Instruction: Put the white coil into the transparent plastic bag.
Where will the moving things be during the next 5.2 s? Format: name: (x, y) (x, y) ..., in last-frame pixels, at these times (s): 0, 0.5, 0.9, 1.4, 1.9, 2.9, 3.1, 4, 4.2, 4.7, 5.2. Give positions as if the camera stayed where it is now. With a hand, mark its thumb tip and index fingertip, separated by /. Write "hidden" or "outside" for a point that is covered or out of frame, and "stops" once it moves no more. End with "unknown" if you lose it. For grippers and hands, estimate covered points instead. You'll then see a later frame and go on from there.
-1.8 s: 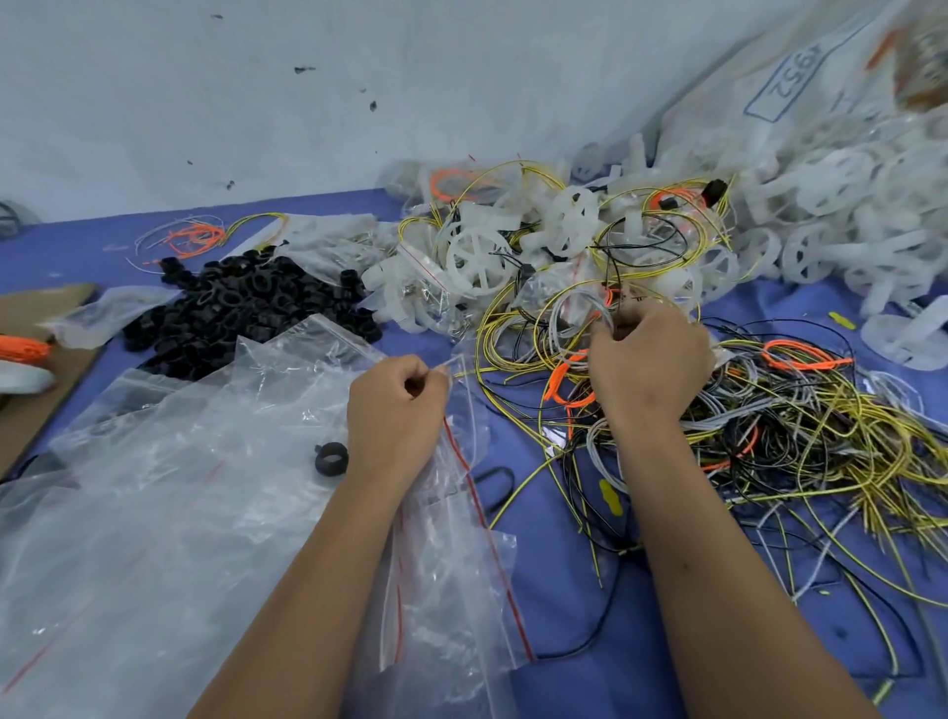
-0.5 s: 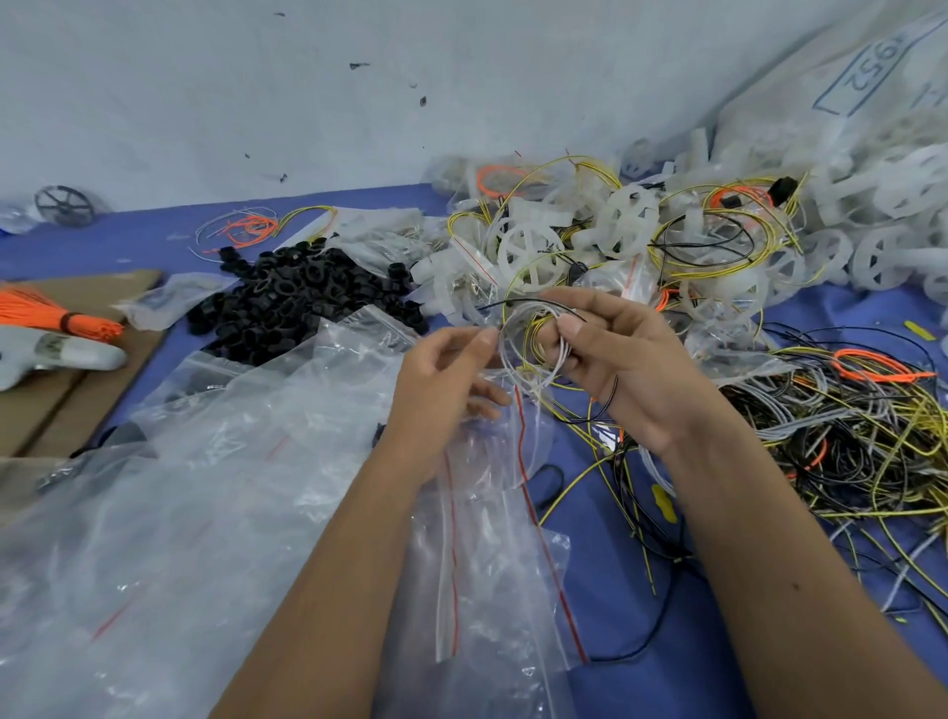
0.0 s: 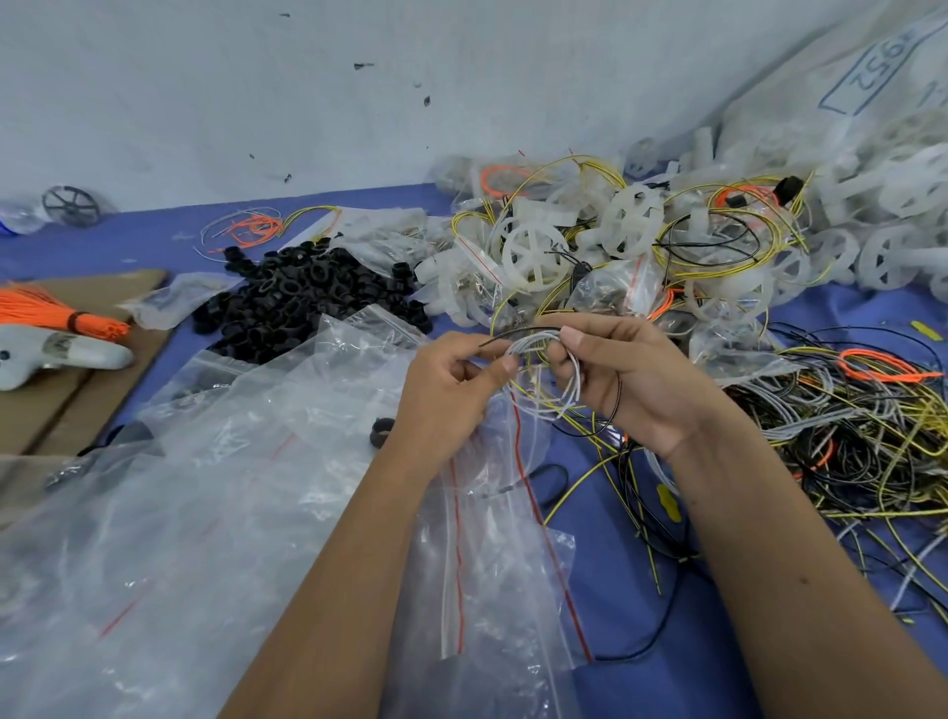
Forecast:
white wire coil: (544, 374) (487, 311) (461, 305) (318, 286) (499, 303) (497, 450) (505, 388) (527, 346) (530, 325) (527, 325) (537, 367)
transparent zip bag: (391, 397) (391, 397) (391, 397) (391, 397) (391, 397) (391, 397) (391, 397) (351, 394) (345, 395) (355, 395) (360, 388)
black plastic ring: (382, 433) (382, 433) (382, 433) (382, 433) (382, 433) (382, 433) (382, 433) (314, 459) (312, 462) (338, 451) (349, 436)
left hand: (510, 355)/(517, 345) (458, 335)/(465, 343) (446, 325)/(453, 326) (347, 310)/(356, 308) (459, 318)/(460, 338) (485, 335)/(459, 331) (459, 342)/(446, 327) (497, 382)/(440, 392) (468, 398)/(431, 395) (457, 365)/(459, 387) (448, 341)/(436, 369)
right hand: (565, 340)/(539, 329) (605, 332)/(592, 326) (495, 387)/(516, 400) (596, 355)/(604, 377) (572, 291)/(544, 286) (487, 410)/(481, 420) (518, 359)/(513, 367) (568, 332)/(561, 335) (573, 312)/(567, 314) (573, 311)/(566, 312) (566, 333)/(558, 339)

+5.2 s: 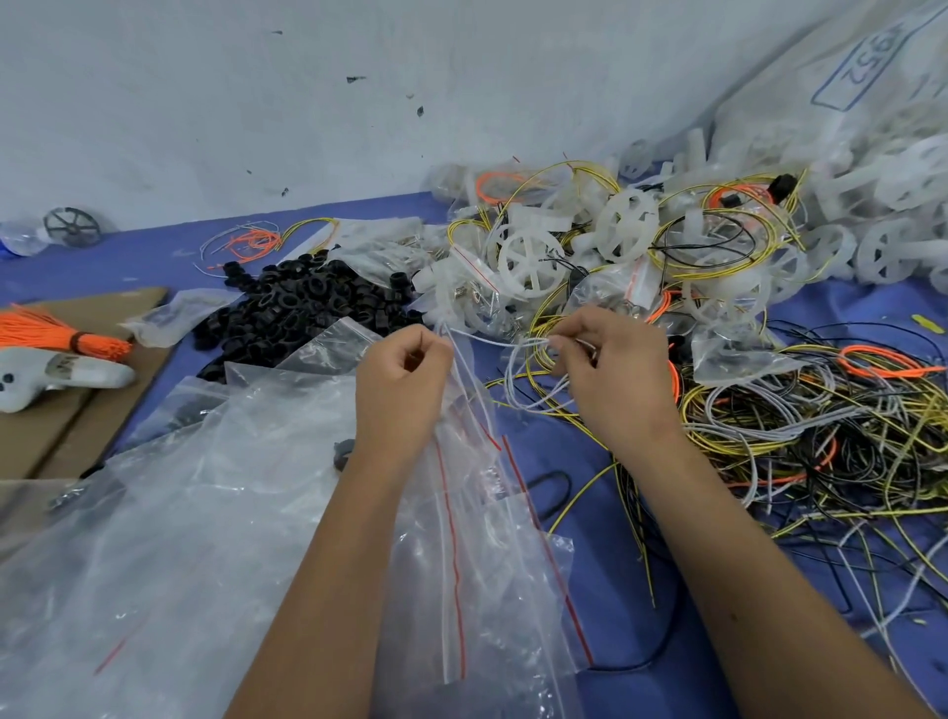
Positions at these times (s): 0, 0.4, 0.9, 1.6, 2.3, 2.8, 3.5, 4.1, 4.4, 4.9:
white wire coil: (536, 374) (511, 396) (519, 410) (518, 422) (521, 425) (529, 428) (521, 388) (513, 355) (508, 371) hidden
transparent zip bag: (353, 408) (377, 406) (367, 399) (375, 399) (404, 393) (383, 394) (399, 382) (393, 387) (393, 381) (406, 380)
black plastic ring: (345, 454) (368, 452) (373, 438) (379, 418) (382, 416) (384, 414) (406, 398) stops
left hand: (446, 350)/(434, 379) (494, 369)/(491, 388) (449, 333)/(465, 334) (472, 343)/(481, 361) (486, 348)/(502, 362) (513, 349)/(472, 385) (514, 364)/(502, 388) (482, 354)/(478, 379) (481, 351)/(474, 381) (499, 355)/(495, 377)
right hand: (564, 339)/(556, 345) (509, 344)/(491, 345) (533, 366)/(524, 377) (510, 373)/(496, 362) (502, 366)/(488, 359) (533, 394)/(574, 415) (535, 349)/(531, 361) (550, 351)/(546, 362) (544, 345)/(550, 362) (506, 372)/(504, 374)

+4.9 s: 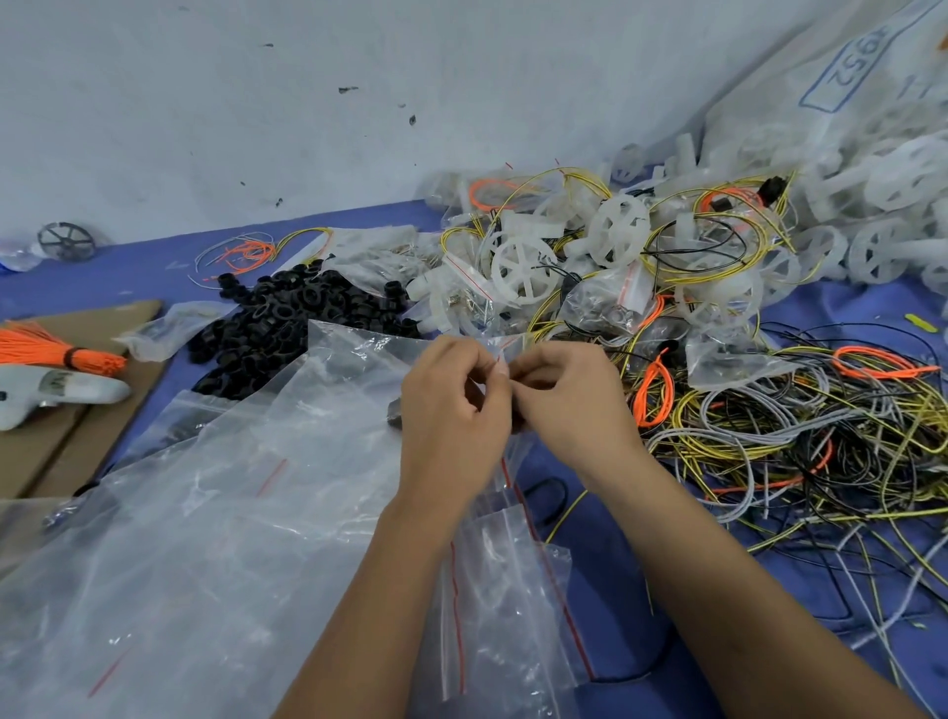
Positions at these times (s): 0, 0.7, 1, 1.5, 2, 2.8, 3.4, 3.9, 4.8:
transparent zip bag: (393, 397) (377, 412) (380, 413) (398, 410) (403, 412) (373, 414) (391, 406) (383, 415) (364, 416)
orange wire coil: (653, 393) (653, 393) (653, 393) (638, 394) (625, 395) (533, 384) (465, 397) (405, 409) (391, 405)
black plastic ring: (396, 414) (340, 447) (344, 444) (356, 439) (357, 438) (332, 455) (354, 434) (346, 445) (324, 446)
left hand: (493, 363)/(489, 386) (500, 353)/(495, 383) (484, 356)/(483, 394) (510, 383)/(506, 411) (528, 403)/(521, 420) (469, 368)/(471, 391) (512, 376)/(503, 397) (499, 369)/(493, 394) (466, 385)/(467, 408)
right hand: (500, 380)/(498, 382) (519, 322)/(438, 372) (489, 346)/(474, 414) (611, 317)/(614, 332) (622, 349)/(624, 354) (534, 358)/(529, 360) (502, 401)/(498, 403) (484, 414)/(472, 425) (582, 391)/(555, 371)

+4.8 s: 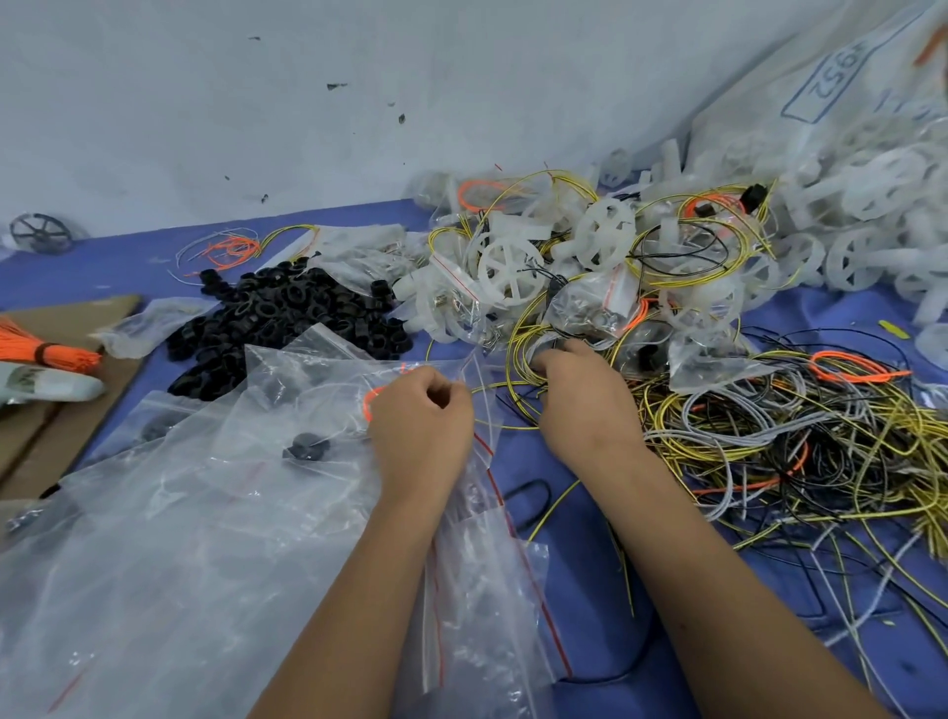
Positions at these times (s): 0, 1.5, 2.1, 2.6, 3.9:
transparent zip bag: (348, 415) (405, 404) (407, 404) (387, 407) (381, 410)
orange wire coil: (375, 405) (448, 387) (442, 392) (419, 406) (408, 407)
yellow wire coil: (542, 353) (695, 197) (616, 331) (675, 153) (639, 249)
black plastic ring: (307, 446) (374, 432) (372, 431) (349, 440) (346, 444)
left hand: (452, 385)/(453, 408) (524, 388)/(513, 417) (521, 378)/(511, 406) (500, 408)/(497, 408) (505, 396)/(508, 390)
right hand: (568, 392)/(542, 372) (757, 155)/(745, 162) (634, 282)/(627, 287) (765, 96)/(731, 113) (698, 198)/(683, 215)

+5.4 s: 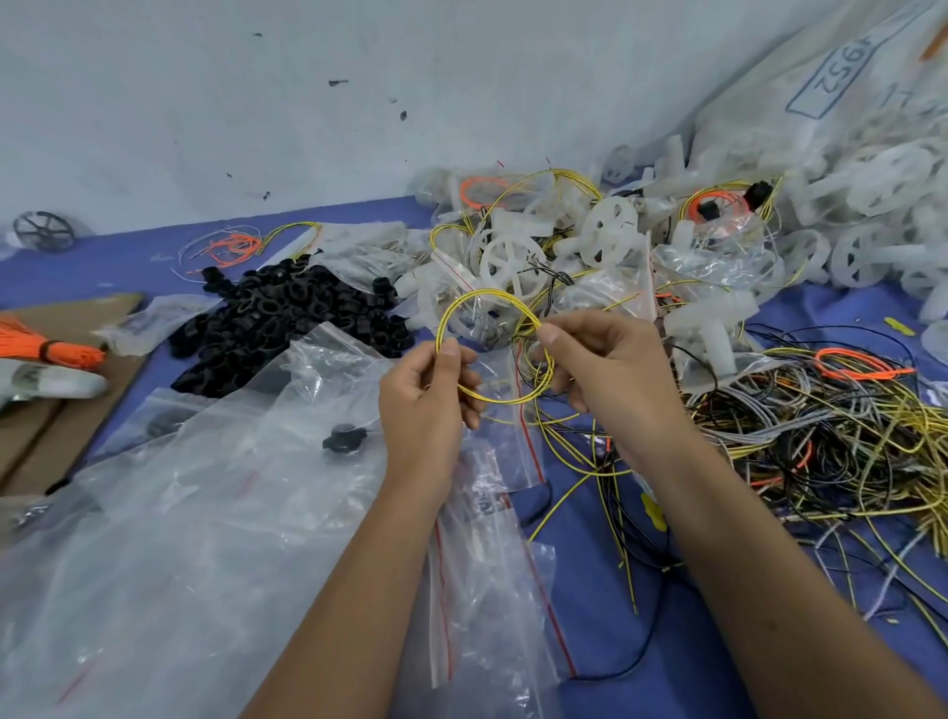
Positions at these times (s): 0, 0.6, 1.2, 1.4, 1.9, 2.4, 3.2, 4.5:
transparent zip bag: (373, 408) (338, 422) (369, 401) (374, 399) (377, 399) (361, 405) (382, 396) (360, 404)
orange wire coil: hidden (364, 414) (405, 396) (410, 397) (396, 406) (383, 415) (416, 400) hidden
yellow wire coil: (495, 347) (530, 351) (502, 414) (424, 414) (387, 423) (348, 434) (376, 423) (355, 431)
white plastic spoked wheel: (512, 267) (512, 267) (512, 267) (512, 267) (512, 267) (512, 267) (503, 256) (483, 342)
black plastic ring: (345, 439) (292, 460) (339, 431) (347, 431) (358, 419) (322, 434) (346, 425) (344, 433)
left hand: (445, 344)/(473, 366) (462, 389)/(445, 400) (495, 374)/(488, 389) (503, 371)/(494, 389) (490, 361)/(485, 381) (471, 348)/(467, 382) (510, 409)/(501, 419) (437, 348)/(438, 371)
right hand: (545, 326)/(537, 340) (579, 335)/(570, 343) (515, 387)/(508, 396) (507, 398)/(500, 403) (489, 371)/(459, 390) (473, 346)/(420, 389) (519, 305)/(495, 276) (517, 338)/(511, 340)

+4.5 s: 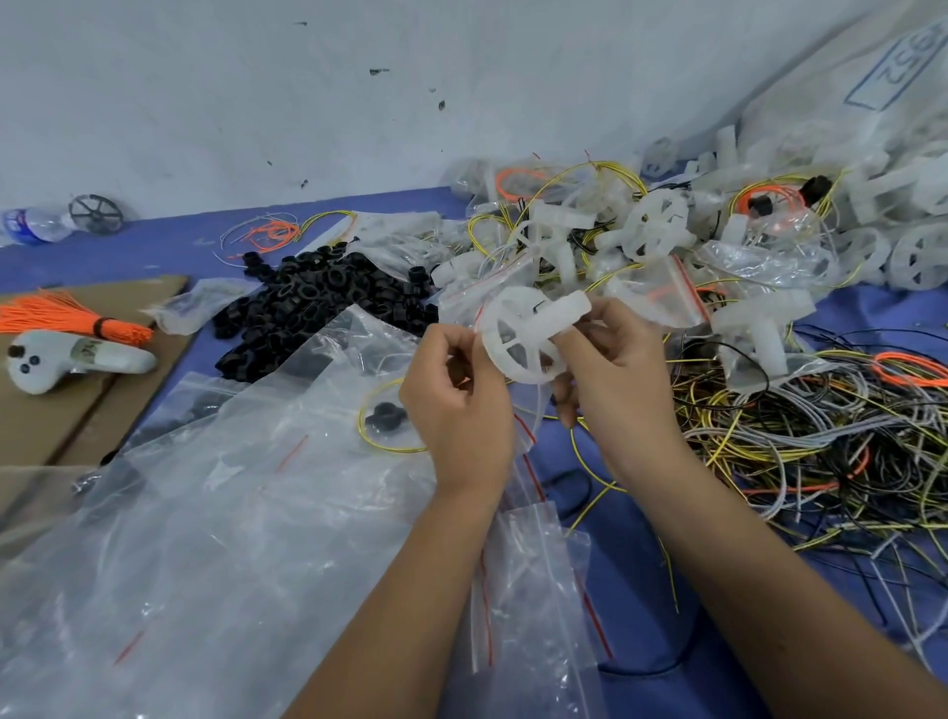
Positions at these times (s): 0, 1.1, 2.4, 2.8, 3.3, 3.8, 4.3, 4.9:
transparent zip bag: (403, 388) (413, 376) (410, 380) (406, 385) (384, 383) (387, 381) (390, 388) (414, 382)
orange wire coil: hidden (439, 374) (385, 374) (375, 375) (355, 367) (353, 368) (366, 371) (386, 370)
yellow wire coil: (397, 415) (399, 407) (356, 402) (355, 408) (332, 408) (336, 408) (347, 411) (355, 403)
white plastic spoked wheel: (526, 332) hidden (427, 373) (412, 380) (388, 383) (389, 381) (395, 375) (411, 389)
white plastic spoked wheel: hidden (487, 299) (487, 299) (487, 299) (480, 297) (560, 243) (522, 351) (445, 361)
black plastic ring: (387, 417) (380, 416) (361, 424) (356, 429) (334, 424) (336, 427) (348, 428) (355, 421)
left hand: (479, 336)/(480, 359) (536, 349)/(535, 370) (523, 341)/(526, 361) (498, 353)/(504, 374) (449, 350)/(458, 364) (469, 354)/(475, 363) (474, 337)/(484, 351) (533, 344)/(540, 349)
right hand: (561, 328)/(555, 331) (521, 377)/(516, 354) (481, 400)/(486, 410) (582, 350)/(549, 340) (525, 272)/(505, 258) (586, 253)/(579, 253) (557, 332)/(553, 349) (518, 387)/(515, 391)

